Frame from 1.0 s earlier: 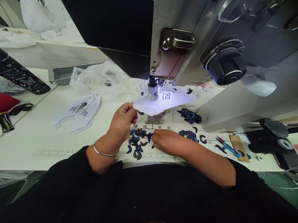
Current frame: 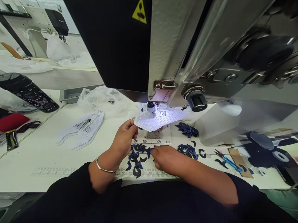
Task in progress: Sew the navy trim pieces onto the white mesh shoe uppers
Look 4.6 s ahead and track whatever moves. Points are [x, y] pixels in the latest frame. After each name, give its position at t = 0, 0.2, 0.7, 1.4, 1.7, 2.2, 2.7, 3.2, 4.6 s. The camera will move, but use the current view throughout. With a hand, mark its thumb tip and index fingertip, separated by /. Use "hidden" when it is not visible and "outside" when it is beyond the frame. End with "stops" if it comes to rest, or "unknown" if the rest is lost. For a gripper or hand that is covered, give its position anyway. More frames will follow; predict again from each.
white mesh shoe upper: [159, 118] [158, 118] [158, 117] [155, 121] [155, 124] [155, 125] [154, 124] [155, 124] [157, 124]
curved navy trim piece: [151, 152] [150, 151] [156, 149] [149, 117] [153, 122] [154, 121] [154, 120] [155, 120] [156, 118]
left hand: [140, 123]/[138, 127] [139, 123]/[137, 127] [151, 148]/[150, 147] [150, 116]/[146, 115] [154, 120]/[148, 123] [155, 118]/[147, 122] [156, 117]/[149, 116] [158, 116]/[151, 119] [156, 116]/[155, 118]
right hand: [156, 160]/[155, 157] [157, 161]/[153, 159] [162, 147]/[159, 145] [166, 124]/[158, 120] [166, 129]/[159, 125] [164, 130]/[159, 127] [163, 129]/[157, 126] [165, 128]/[159, 125] [167, 126]/[160, 124]

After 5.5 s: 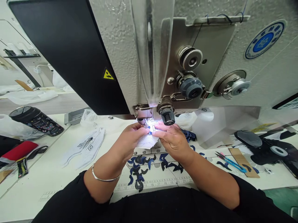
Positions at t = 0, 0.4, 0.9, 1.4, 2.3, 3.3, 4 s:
white mesh shoe upper: [149, 136] [149, 135] [150, 135] [151, 134] [150, 130] [152, 126] [149, 126]
curved navy trim piece: [149, 131] [149, 131] [150, 130] [149, 129] [146, 126] [146, 124] hidden
left hand: [151, 130]/[150, 129] [150, 130]/[150, 129] [150, 130]/[148, 127] [149, 130]/[149, 129] [145, 128]/[142, 131] [143, 123]/[138, 126] [142, 123]/[136, 125]
right hand: [160, 135]/[153, 135] [158, 133]/[152, 135] [159, 132]/[152, 134] [160, 131]/[153, 132] [159, 134]/[151, 131] [153, 140]/[148, 130] [156, 136]/[149, 129]

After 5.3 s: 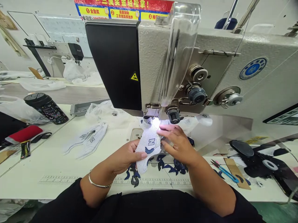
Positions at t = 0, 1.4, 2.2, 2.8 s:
curved navy trim piece: [149, 151] [155, 151] [152, 148] [151, 146]
left hand: [148, 155]/[152, 149] [138, 147]/[137, 147] [130, 140]/[129, 141] [130, 139]/[128, 140]
right hand: [165, 140]/[158, 133] [163, 139]/[157, 135] [174, 138]/[170, 129] [187, 147]/[183, 144]

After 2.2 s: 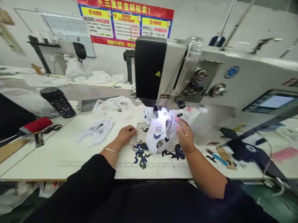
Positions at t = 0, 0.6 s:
right hand: [177, 126]/[174, 119] [187, 136]/[183, 134]

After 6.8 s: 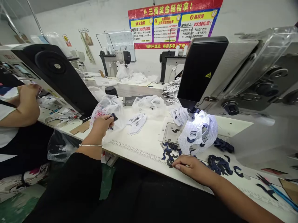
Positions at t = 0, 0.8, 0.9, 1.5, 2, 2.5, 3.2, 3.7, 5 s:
white mesh shoe upper: [198, 133] [198, 133] [198, 133] [198, 133] [198, 133] [190, 132] [191, 133] stops
handful of navy trim pieces: [125, 125] [156, 130] [156, 131] [155, 132] [159, 128] stops
pointed navy trim piece: hidden hidden hidden hidden [162, 123] [186, 117] [193, 121] stops
right hand: [175, 166]/[171, 167] [181, 171]/[175, 169] [181, 171]/[175, 169] [181, 171]/[175, 169] [188, 171]/[181, 170] [205, 132]/[199, 126] [201, 132]/[199, 128] [202, 133]/[199, 129] [202, 132]/[197, 125]

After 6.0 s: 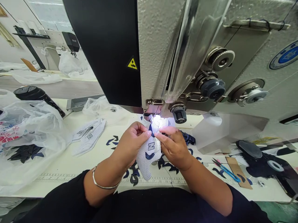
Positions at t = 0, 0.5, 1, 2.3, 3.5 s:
left hand: [152, 131]/[146, 132] [149, 137]/[146, 128] [152, 135]/[150, 133] [154, 132]/[151, 133] [153, 132]/[150, 135]

